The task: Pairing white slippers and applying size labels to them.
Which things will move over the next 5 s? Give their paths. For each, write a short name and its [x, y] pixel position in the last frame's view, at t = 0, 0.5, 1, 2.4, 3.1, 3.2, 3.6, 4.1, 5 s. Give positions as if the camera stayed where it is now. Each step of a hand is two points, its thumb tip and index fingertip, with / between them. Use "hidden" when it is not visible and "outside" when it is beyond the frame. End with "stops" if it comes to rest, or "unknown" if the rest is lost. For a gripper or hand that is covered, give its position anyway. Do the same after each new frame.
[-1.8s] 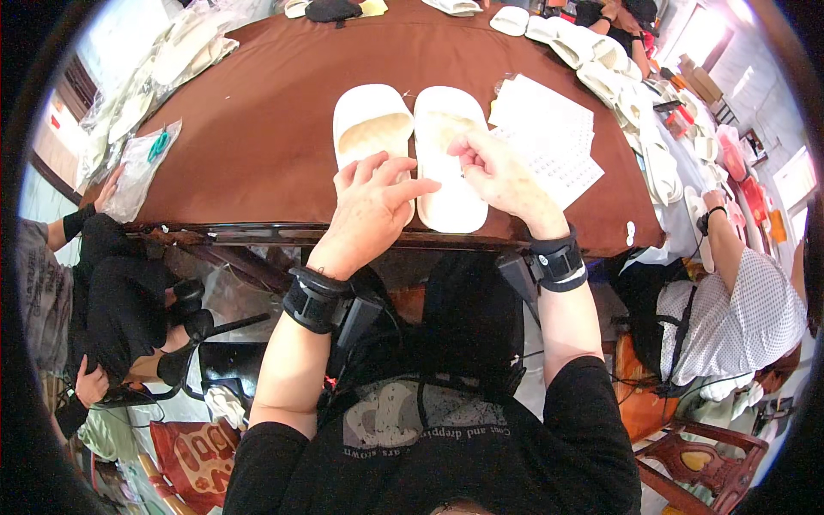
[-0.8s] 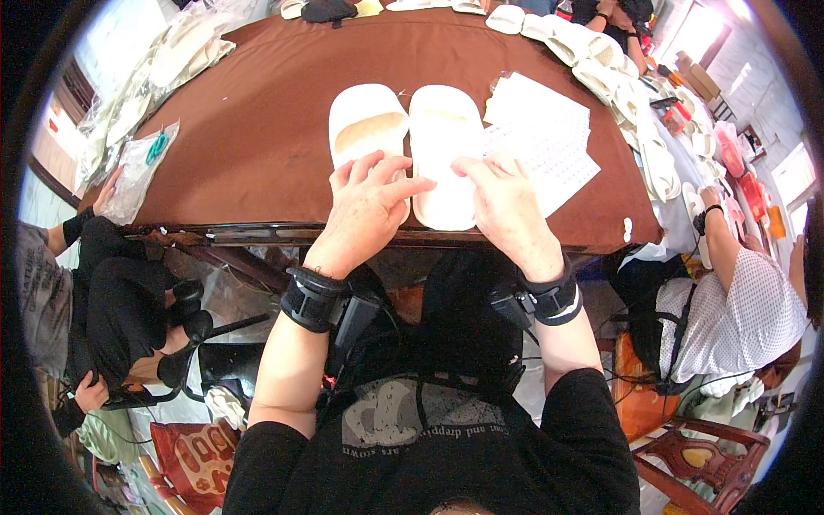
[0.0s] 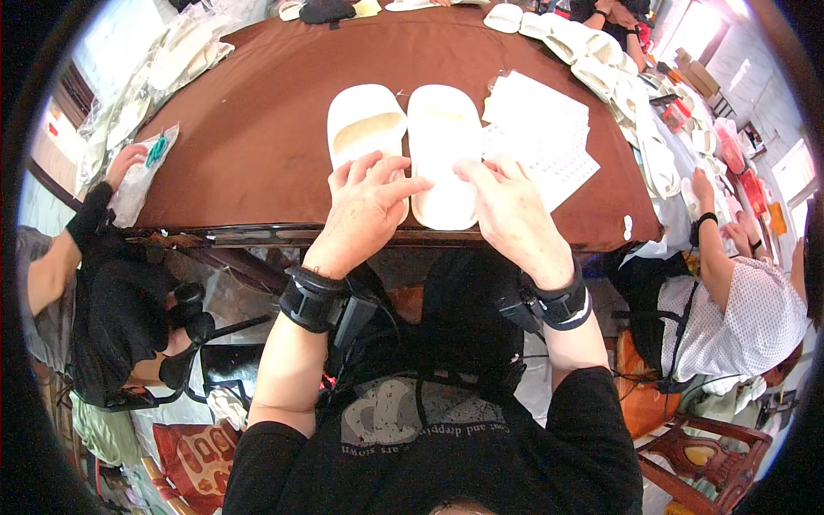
white slipper: [367, 134] [367, 134] [367, 134] [350, 171] [347, 163] [349, 170] [362, 171] [373, 182] [368, 180]
white slipper: [444, 154] [444, 154] [444, 154] [428, 160] [430, 154] [433, 153] [437, 142] [439, 149] [438, 150]
left hand: [395, 199]/[423, 184] [394, 201]/[423, 185] [397, 203]/[425, 186] [337, 235]/[329, 202] [362, 242]/[367, 214] [366, 245]/[374, 217] [359, 233]/[366, 220] [307, 154]/[310, 146] [303, 156]/[307, 148]
right hand: [484, 194]/[461, 167] [484, 189]/[459, 172] [483, 190]/[459, 173] [439, 241]/[417, 206] [416, 224]/[397, 189] [422, 221]/[407, 186] [446, 225]/[428, 182] [454, 235]/[430, 198] [441, 219]/[424, 189]

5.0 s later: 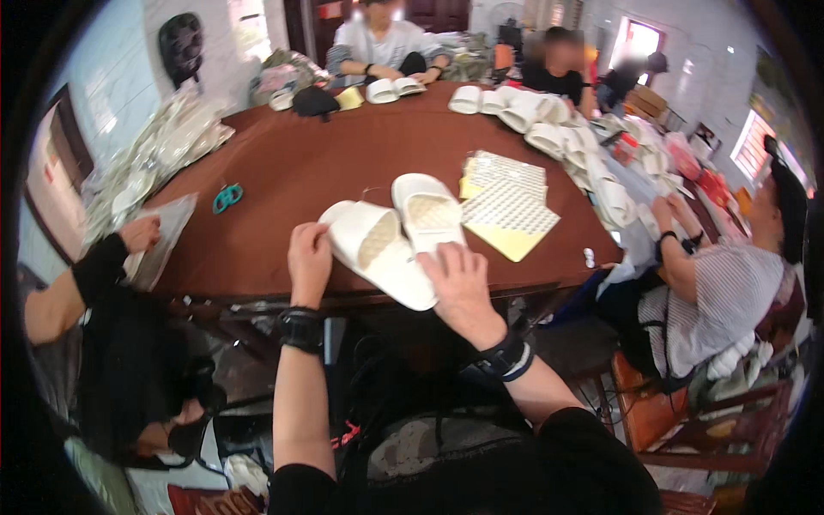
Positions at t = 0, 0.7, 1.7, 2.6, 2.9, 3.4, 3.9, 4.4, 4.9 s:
white slipper: [431, 224] [430, 221] [421, 210] stops

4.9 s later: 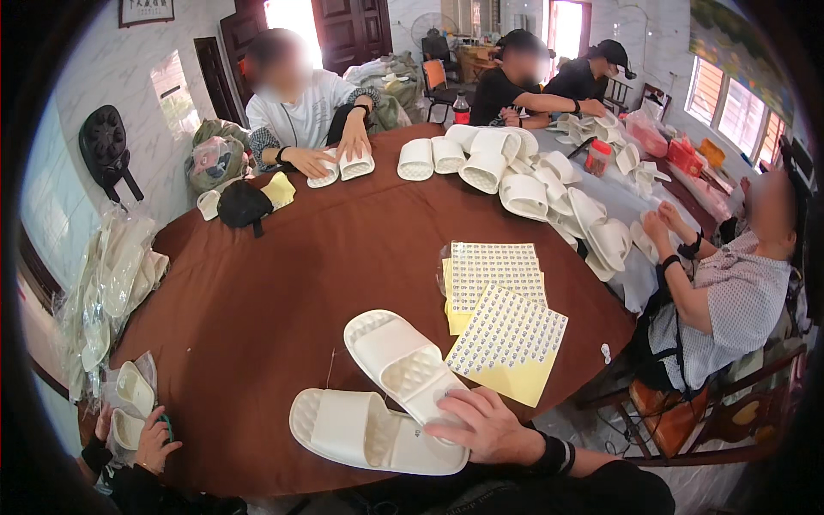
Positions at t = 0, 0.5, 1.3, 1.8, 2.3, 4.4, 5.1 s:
white slipper: [376, 434] [376, 434] [377, 432] [423, 382] [539, 154] hidden hidden
white slipper: [406, 368] [406, 368] [407, 366] [437, 326] [563, 135] hidden hidden
left hand: [286, 504]/[292, 504] outside outside outside outside unknown
right hand: [452, 437]/[430, 429] [451, 438]/[429, 425] [456, 433]/[436, 424] [502, 385]/[498, 368] [558, 182]/[568, 146] [558, 321]/[555, 303] [560, 311]/[552, 296]

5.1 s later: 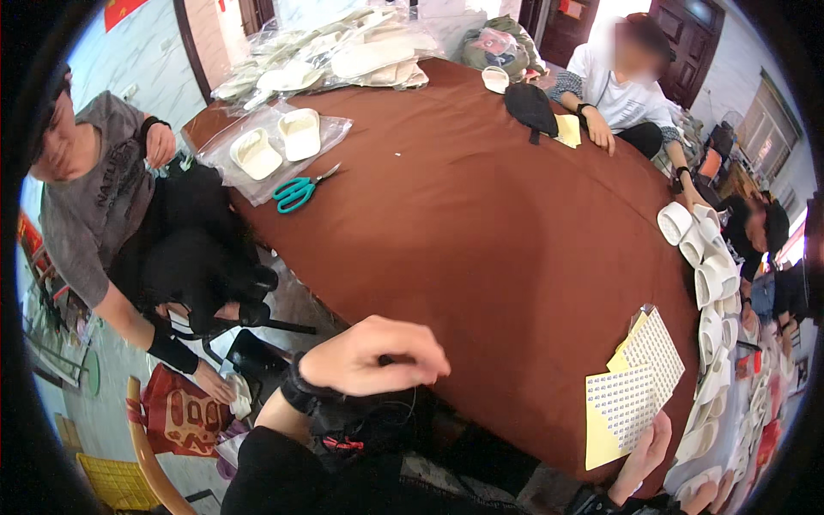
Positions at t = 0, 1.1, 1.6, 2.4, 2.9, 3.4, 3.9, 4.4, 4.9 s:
black thermos bottle: hidden [249, 435] [249, 435] [249, 435] [260, 444] [265, 449] [262, 441] [249, 453] [253, 432]
left hand: [423, 372]/[435, 373] [447, 319]/[457, 315] [451, 319]/[458, 314] [386, 322]/[401, 321] [260, 410]/[266, 414] [281, 464]/[259, 462] [278, 463]/[247, 446] [256, 471]/[235, 441] [245, 452]/[240, 424]
right hand: [650, 429]/[657, 414] [661, 418]/[670, 404] [660, 418]/[669, 404] [664, 414]/[673, 402] [665, 413]/[672, 400] [665, 417]/[673, 404] stops

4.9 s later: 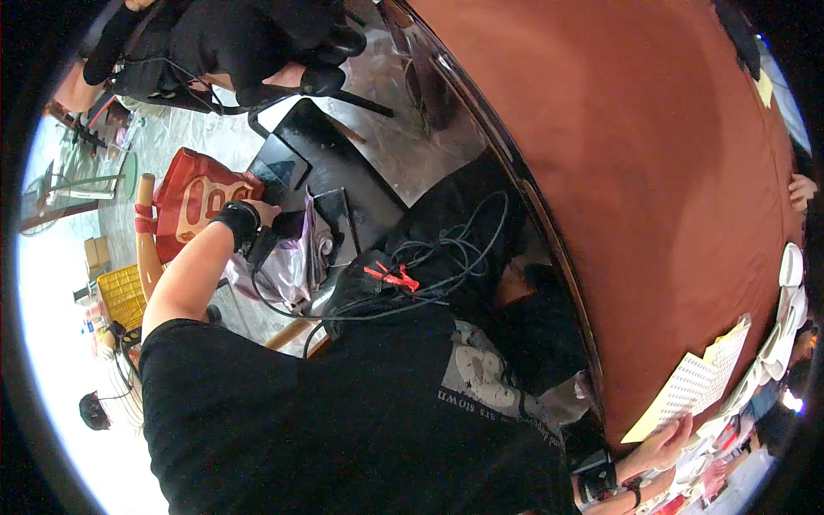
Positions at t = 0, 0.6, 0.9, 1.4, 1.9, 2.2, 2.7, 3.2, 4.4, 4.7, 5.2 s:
black thermos bottle: [286, 224] [282, 226] [278, 227] [275, 226] [278, 226] [277, 227] [268, 227] [260, 222] [248, 215] stops
left hand: [269, 252]/[272, 215] [267, 255]/[271, 213] [259, 247]/[258, 209] [255, 242]/[248, 211] [262, 236]/[253, 215] [266, 238]/[254, 216] [251, 221]/[239, 207] [229, 209]/[227, 211] [218, 204]/[217, 207] [227, 206]/[222, 204] [214, 207]/[214, 211]

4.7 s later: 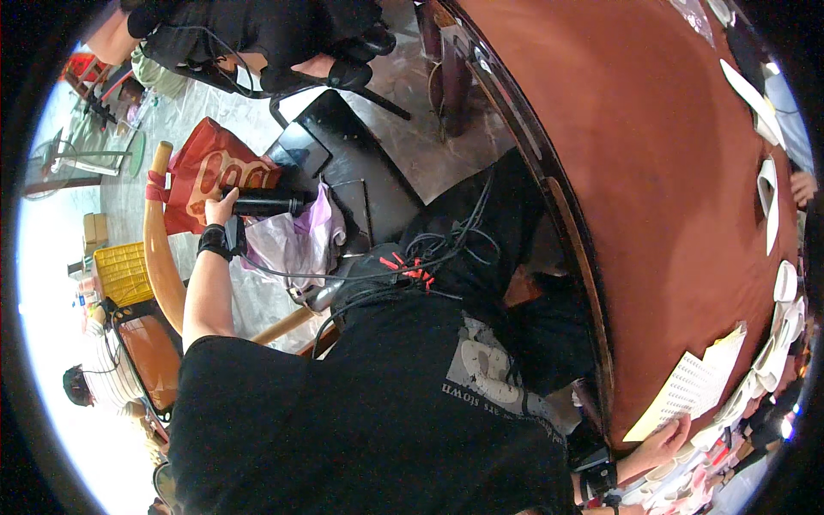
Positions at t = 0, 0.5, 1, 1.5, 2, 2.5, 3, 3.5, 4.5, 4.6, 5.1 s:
black thermos bottle: [261, 203] [255, 201] [256, 199] [262, 189] [280, 200] [282, 204] [271, 206] hidden hidden hidden hidden
left hand: [236, 187]/[231, 185] [222, 187]/[221, 192] [237, 179]/[233, 181] [237, 175]/[223, 176] [272, 198]/[244, 180] [271, 197]/[246, 178] [242, 166]/[240, 159] [467, 125]/[485, 121] [651, 243]/[662, 240] [652, 242]/[663, 241] [652, 246]/[660, 246]
right hand: [677, 424]/[686, 417] [677, 421]/[685, 413] [679, 424]/[688, 417] [678, 422]/[687, 415] [676, 421]/[686, 414] [676, 421]/[685, 414] [661, 423]/[674, 414] [661, 418]/[676, 414] unknown

